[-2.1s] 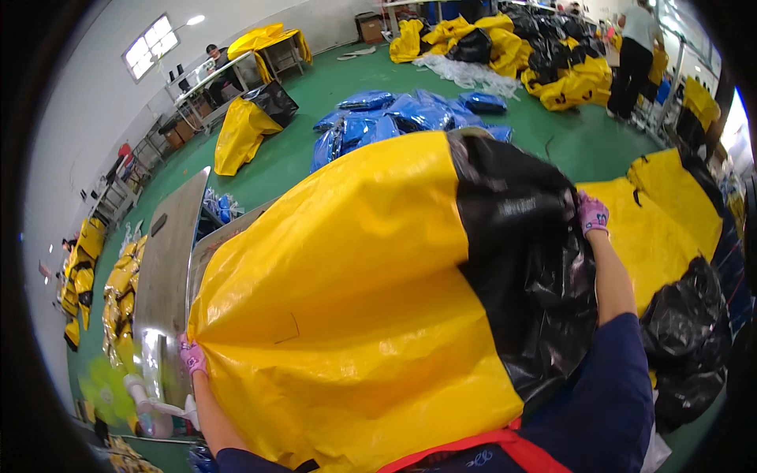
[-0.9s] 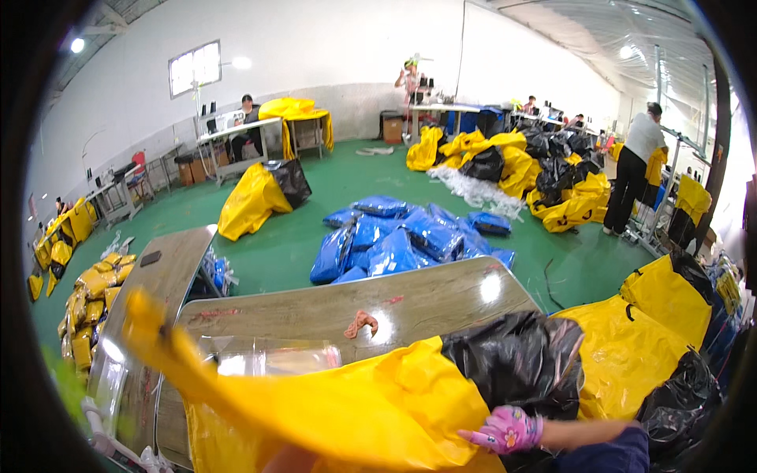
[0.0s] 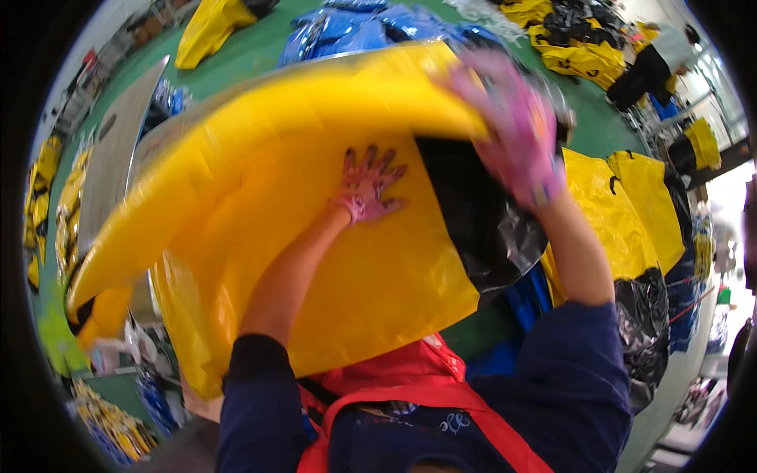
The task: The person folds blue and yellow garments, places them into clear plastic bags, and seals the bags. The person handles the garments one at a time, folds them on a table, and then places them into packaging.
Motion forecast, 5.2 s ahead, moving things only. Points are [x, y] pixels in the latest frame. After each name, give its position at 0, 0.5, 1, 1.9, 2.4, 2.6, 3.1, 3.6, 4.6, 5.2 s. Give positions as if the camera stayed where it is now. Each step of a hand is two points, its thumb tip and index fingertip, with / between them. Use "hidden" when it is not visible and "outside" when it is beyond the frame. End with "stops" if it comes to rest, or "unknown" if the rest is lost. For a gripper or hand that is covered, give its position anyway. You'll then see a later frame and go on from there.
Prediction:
yellow and black garment: [349, 213] [318, 224] [302, 234] [345, 223] [376, 223] [397, 210] [410, 202] [386, 220] [368, 222] [348, 214]
left hand: [401, 201]/[403, 170] [321, 258]/[312, 230] [183, 312]/[162, 306] [167, 313]/[159, 298] [418, 162]/[429, 122] [428, 184]/[436, 148] [472, 232]/[484, 186] [391, 205]/[402, 174] [223, 258]/[234, 232] [138, 270]/[135, 263]
right hand: [474, 127]/[436, 92] [467, 267]/[440, 248] [470, 268]/[457, 252] [450, 284]/[447, 240] [504, 131]/[520, 114] [496, 194]/[522, 172] [520, 132]/[533, 133] [487, 271]/[488, 206] [456, 172]/[472, 168] [458, 163]/[471, 159]

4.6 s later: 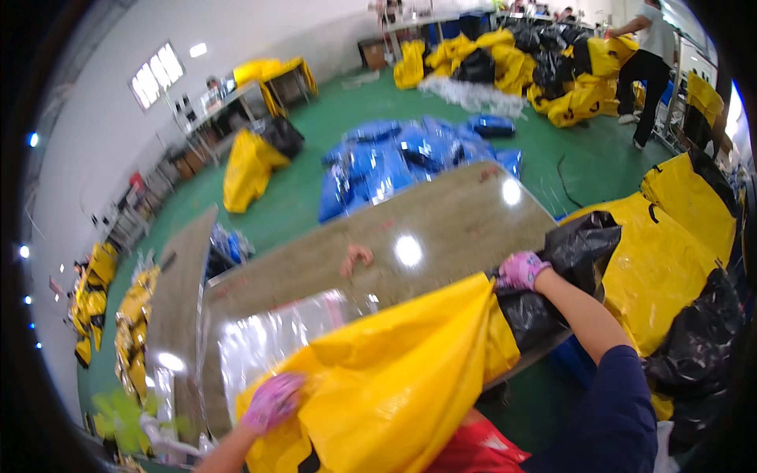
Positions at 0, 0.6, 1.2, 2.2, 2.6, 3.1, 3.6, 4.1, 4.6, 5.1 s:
yellow and black garment: [420, 361] [402, 355] [406, 348] [391, 371] [379, 380] [397, 379] [425, 369] [439, 350] [445, 349] [379, 374]
left hand: [298, 405]/[304, 385] [217, 407]/[212, 400] [245, 414]/[239, 404] [239, 412]/[227, 392] [221, 407]/[215, 394] [251, 399]/[241, 399] [420, 371]/[408, 339] [519, 335]/[513, 298] [522, 336]/[514, 298] [447, 380]/[429, 355]
right hand: [492, 289]/[507, 277] [493, 279]/[505, 267] [496, 288]/[516, 277] [506, 310]/[511, 281] [505, 292]/[513, 283] [508, 298]/[520, 294] [529, 300]/[517, 272] [538, 291]/[534, 262] [592, 290]/[614, 279] [489, 356]/[467, 343]

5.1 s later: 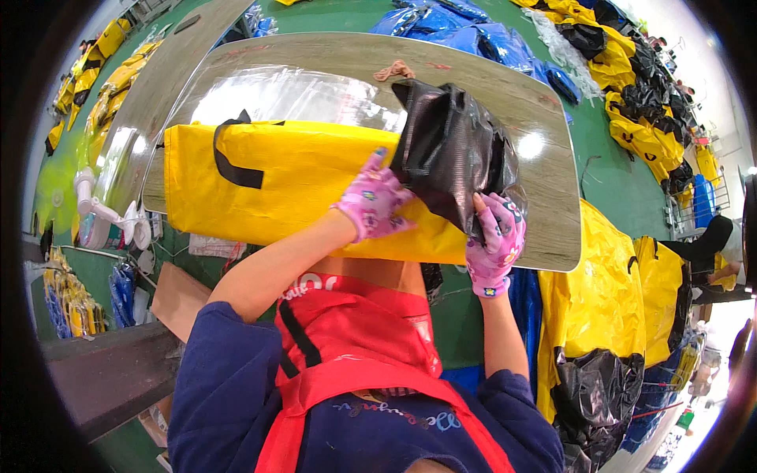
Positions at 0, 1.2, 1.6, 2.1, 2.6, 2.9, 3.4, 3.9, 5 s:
yellow and black garment: [355, 183] [308, 183] [307, 176] [412, 192] [389, 249] [511, 181] [461, 228] [458, 226] [476, 264]
clear plastic bag: [296, 98] [296, 98] [296, 98] [296, 98] [296, 98] [296, 98] [296, 98] [272, 147] [315, 173]
left hand: [413, 232]/[406, 198] [163, 180]/[176, 188] [186, 111]/[213, 86] [473, 171]/[469, 160] [451, 189]/[460, 173] [410, 246]/[407, 186] [393, 65]/[387, 62] [319, 177]/[321, 152] [352, 216]/[355, 186]
right hand: [479, 226]/[475, 195] [311, 181]/[318, 150] [309, 185]/[315, 156] [347, 263]/[352, 218] [459, 267]/[457, 250] [502, 264]/[505, 246] [484, 292]/[483, 271] [490, 285]/[485, 263] [507, 327]/[499, 295]

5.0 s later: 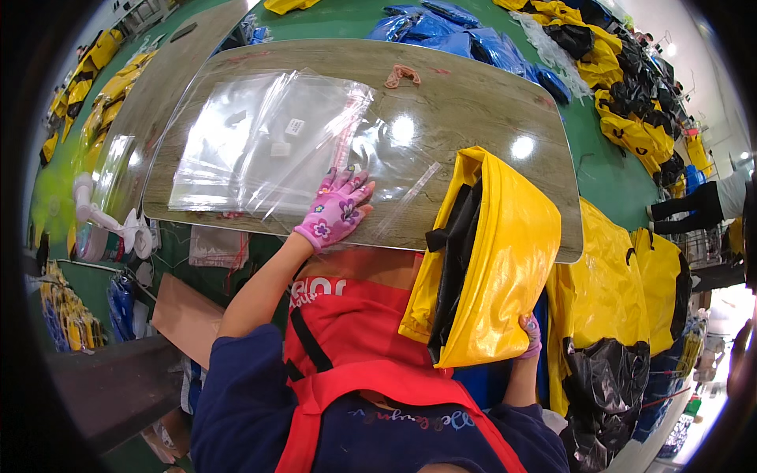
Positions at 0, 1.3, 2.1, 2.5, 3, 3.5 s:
yellow and black garment: [487, 260] [477, 261] stops
clear plastic bag: [331, 171] [344, 178] [348, 186] [325, 159] [282, 119] [307, 138]
left hand: [368, 214]/[371, 185] [353, 208]/[357, 190] [339, 211]/[338, 187] [294, 164]/[305, 163] [231, 120]/[252, 123] [300, 168]/[314, 160]

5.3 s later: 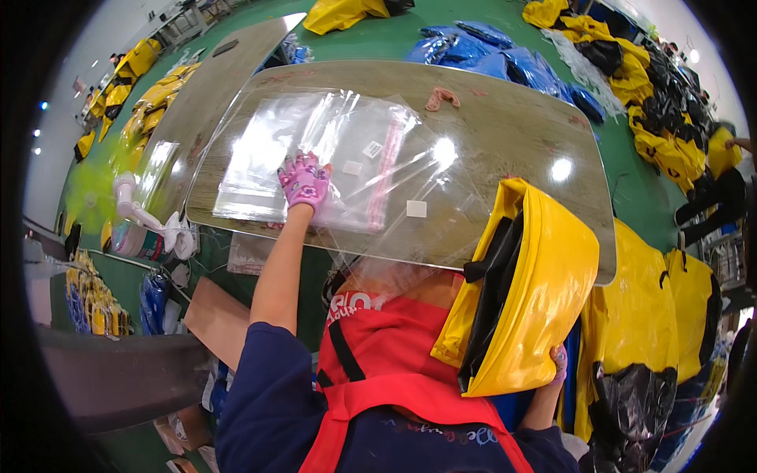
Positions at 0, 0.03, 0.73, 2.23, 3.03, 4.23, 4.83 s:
yellow and black garment: [523, 290] [522, 289] [521, 281] [587, 310] [561, 292] [533, 309] [401, 302]
clear plastic bag: [396, 201] [394, 200] [349, 152] [471, 186] [448, 126] [449, 206] [394, 172]
left hand: [326, 167]/[310, 152] [325, 167]/[312, 152] [292, 123]/[284, 109] [407, 137]/[422, 139] [488, 158]/[478, 133] [460, 220]/[467, 207] [395, 259]/[399, 220]
right hand: [554, 350]/[546, 320] [553, 349]/[545, 319] [553, 344]/[544, 316] [580, 372]/[575, 356] [568, 360]/[561, 338] [576, 347]/[566, 320] [491, 343]/[476, 332]

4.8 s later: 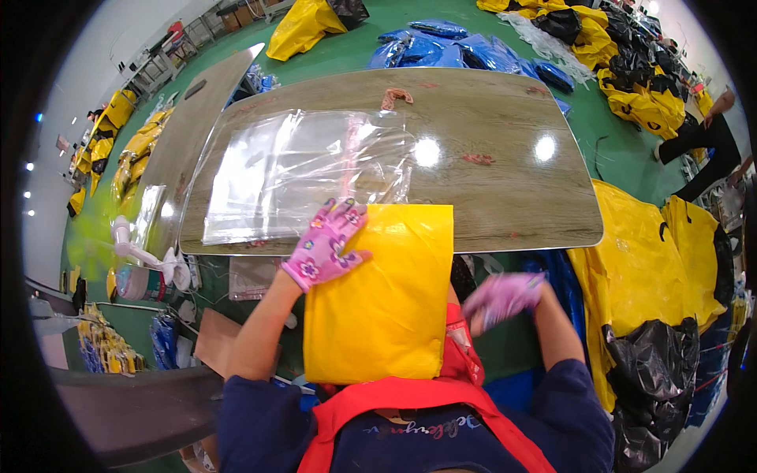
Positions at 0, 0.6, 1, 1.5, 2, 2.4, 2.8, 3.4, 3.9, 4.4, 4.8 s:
yellow and black garment: [378, 293] [369, 293] [375, 290] [375, 290] [362, 288] [368, 286] [402, 287] [401, 291] [403, 285] [395, 292] [395, 294]
clear plastic bag: [349, 171] [345, 165] [361, 164] [370, 170] [353, 177] [358, 190] [374, 193] [394, 205] [399, 198] [384, 216] [385, 227]
left hand: [365, 252]/[363, 215] [352, 252]/[341, 215] [346, 251]/[338, 217] [338, 252]/[335, 220] [290, 232]/[298, 221] [316, 278]/[319, 267] [351, 308]/[348, 295] [339, 283]/[344, 281] [341, 298]/[330, 280] [325, 304]/[322, 303] [329, 304]/[329, 306]
right hand: [476, 320]/[462, 313] [406, 173]/[404, 171] [423, 200]/[428, 200] [439, 216]/[439, 214] [413, 231]/[412, 218] [430, 293]/[430, 283] [448, 281]/[449, 270] [451, 290]/[448, 281] [449, 303]/[447, 295] [443, 309]/[440, 303] [439, 311]/[443, 302]

